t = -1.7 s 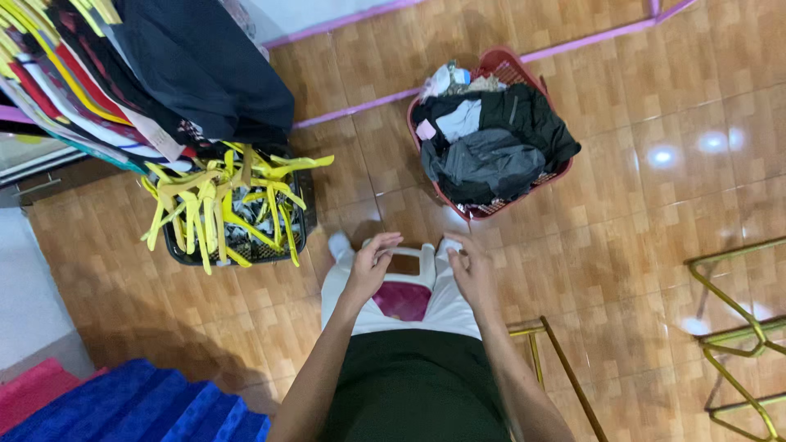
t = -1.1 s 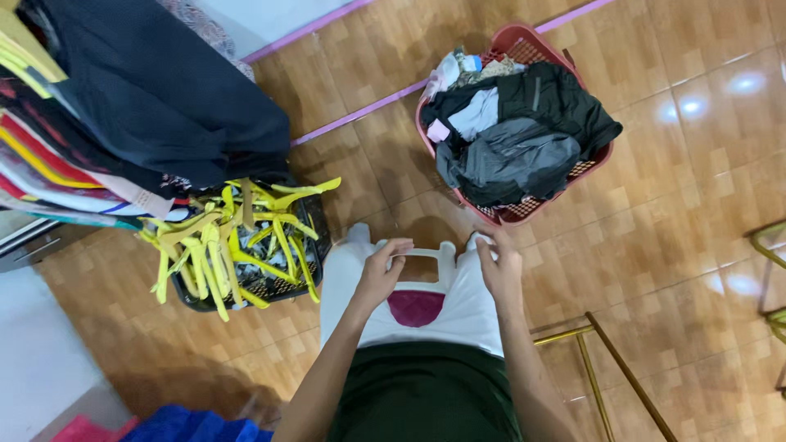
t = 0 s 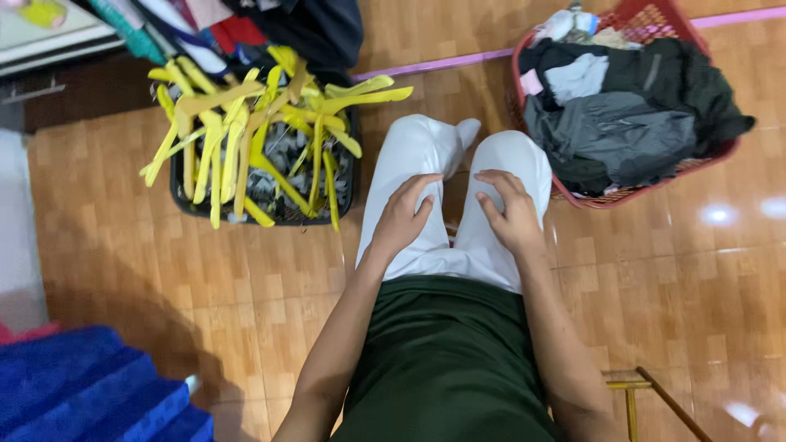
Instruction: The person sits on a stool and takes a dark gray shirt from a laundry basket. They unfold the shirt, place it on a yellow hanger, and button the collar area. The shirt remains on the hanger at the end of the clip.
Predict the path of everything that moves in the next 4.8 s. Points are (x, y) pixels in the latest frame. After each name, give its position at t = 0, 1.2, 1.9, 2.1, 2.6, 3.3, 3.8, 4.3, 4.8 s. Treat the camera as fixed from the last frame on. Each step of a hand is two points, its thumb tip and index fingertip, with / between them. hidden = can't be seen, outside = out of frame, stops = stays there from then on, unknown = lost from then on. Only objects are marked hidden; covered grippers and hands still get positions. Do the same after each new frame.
dark gray shirt: (610, 139) (610, 139) (657, 149) (656, 141) (604, 151) (476, 137) (491, 129) (567, 126) (586, 144)
left hand: (431, 198)/(438, 177) (575, 177)/(588, 157) (592, 124)/(602, 120) (565, 138)/(576, 139) (488, 142)/(497, 131) (414, 118)/(425, 99) (421, 136)/(404, 115) (484, 182)/(480, 166) (503, 171)/(487, 148)
right hand: (480, 196)/(479, 178) (585, 192)/(592, 180) (597, 185)/(607, 175) (609, 174)/(667, 145) (649, 137)/(660, 129) (531, 146)/(530, 121) (562, 88)/(549, 67) (651, 69)/(650, 34) (693, 109)/(697, 67)

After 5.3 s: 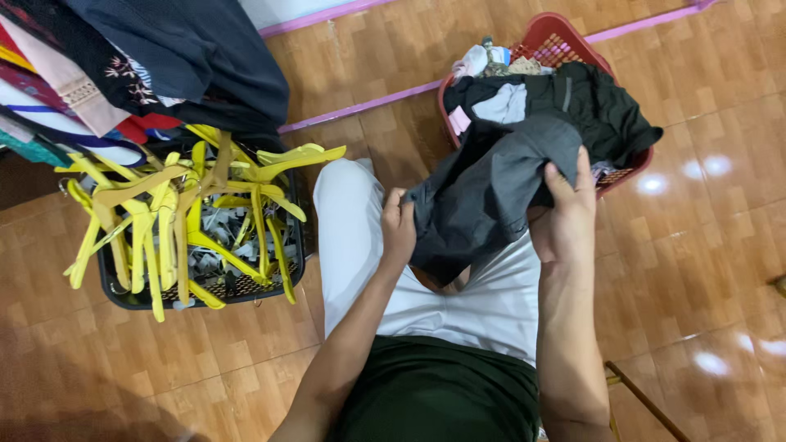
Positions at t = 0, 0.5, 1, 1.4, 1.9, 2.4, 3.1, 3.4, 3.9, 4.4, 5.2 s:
dark gray shirt: (489, 196) (464, 177) (452, 167) (461, 180) (457, 219) (477, 222) (464, 214) (472, 209) (426, 217) (441, 211) (451, 196)
left hand: (412, 199)/(414, 194) (454, 207)/(438, 194) (438, 158)/(433, 134) (424, 146)/(408, 89) (483, 201)/(497, 152) (449, 238)/(438, 211) (459, 247)/(451, 231) (426, 243)/(417, 236) (359, 199)/(365, 204) (396, 217)/(387, 179) (455, 232)/(452, 219)
right hand: (547, 163)/(559, 130) (496, 176)/(507, 143) (465, 219)/(472, 231) (513, 201)/(515, 185) (474, 209)/(474, 209) (505, 213)/(498, 201) (501, 213)/(497, 193) (507, 194)/(505, 175) (478, 226)/(480, 193) (495, 199)/(498, 170) (475, 208)/(500, 161)

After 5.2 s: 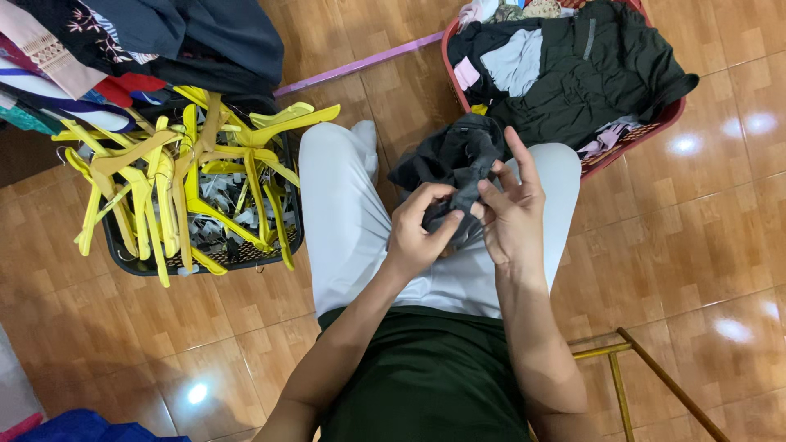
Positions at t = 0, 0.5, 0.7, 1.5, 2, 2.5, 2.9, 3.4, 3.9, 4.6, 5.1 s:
dark gray shirt: (452, 172) (451, 170) (452, 179) (434, 194) (433, 191) (441, 206) (426, 197) (430, 196) (424, 192) stops
left hand: (455, 211)/(452, 197) (451, 195)/(452, 184) (445, 198)/(450, 174) (443, 205)/(439, 203) (449, 215)/(449, 213) (436, 222)/(435, 223) (435, 223)/(435, 221) (440, 217)/(441, 215) stops
right hand: (478, 185)/(507, 132) (466, 196)/(468, 194) (482, 191)/(480, 191) (456, 208)/(458, 206) (460, 216)/(459, 213) (474, 225)/(472, 226) (442, 222)/(447, 219) (457, 213)/(461, 212) (452, 216)/(456, 213) (443, 218)/(447, 214) (449, 218)/(444, 216)

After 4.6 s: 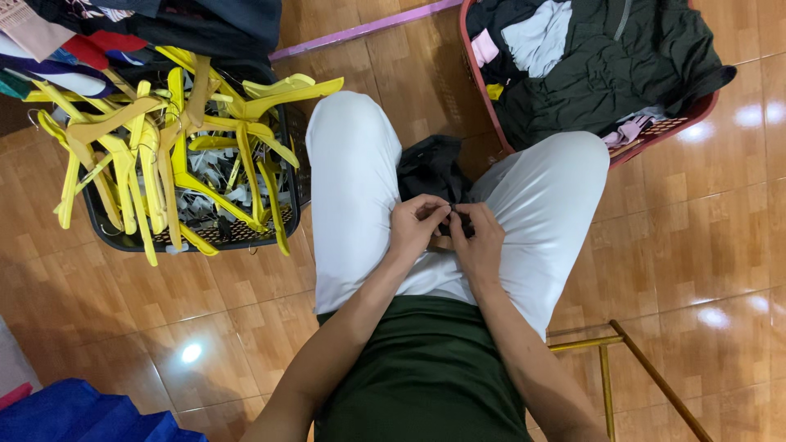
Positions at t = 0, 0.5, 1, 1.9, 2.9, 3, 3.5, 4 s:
right hand: (453, 213)/(458, 208) (459, 212)/(454, 210) (456, 213)/(457, 212) (459, 213)/(461, 216) (469, 209)/(465, 219) (471, 208)/(465, 216) (467, 212)/(466, 217) (464, 206)/(459, 218)

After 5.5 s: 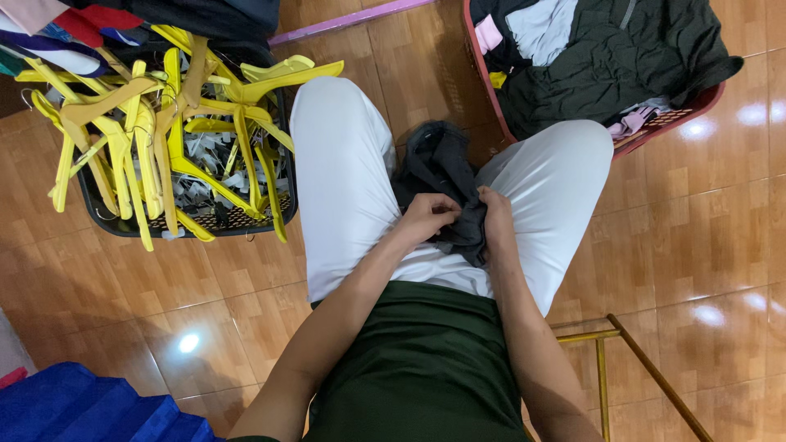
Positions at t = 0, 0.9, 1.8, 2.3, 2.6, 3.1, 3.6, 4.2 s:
dark gray shirt: (442, 182) (437, 176) (457, 175) (446, 154) (453, 167) (462, 170) (461, 203) (463, 209)
left hand: (456, 213)/(459, 213) (445, 190)/(449, 183) (450, 161)/(452, 151) (454, 187)/(454, 177) (461, 202)/(463, 193) (478, 202)/(483, 192) (479, 201)/(477, 195) (469, 193)/(470, 189)
right hand: (480, 195)/(471, 200) (460, 192)/(464, 189) (491, 159)/(493, 157) (465, 185)/(468, 183) (469, 205)/(475, 197) (488, 204)/(499, 201) (490, 203)/(500, 197) (495, 201)/(502, 197)

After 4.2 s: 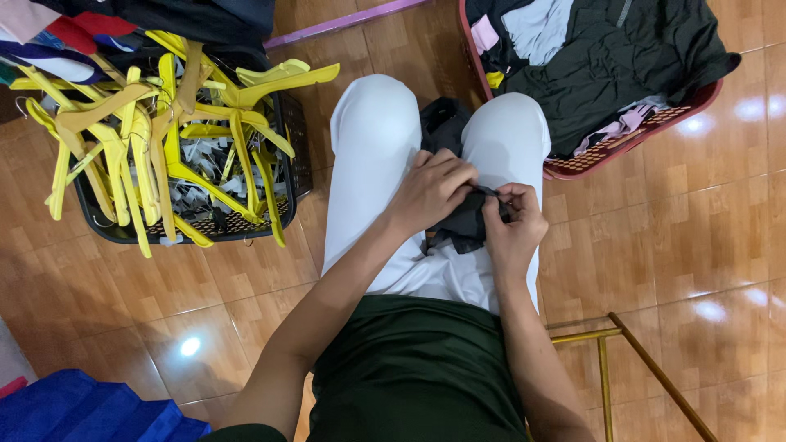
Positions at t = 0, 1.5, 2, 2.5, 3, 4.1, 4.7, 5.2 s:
dark gray shirt: (462, 203) (464, 196) (470, 194) (481, 185) (483, 186) (467, 183) (458, 154) (449, 164)
left hand: (467, 186)/(468, 183) (465, 173)/(468, 167) (467, 172)/(470, 166) (465, 172)/(468, 159) (485, 171)/(481, 166) (474, 158)/(472, 153) (454, 149)/(457, 142) (451, 152)/(451, 145)
right hand: (493, 194)/(500, 190) (512, 188)/(514, 188) (529, 185)/(527, 186) (545, 191)/(536, 188) (551, 197)/(541, 191) (489, 148)/(498, 143) (485, 142)/(488, 137) (461, 153)/(463, 148)

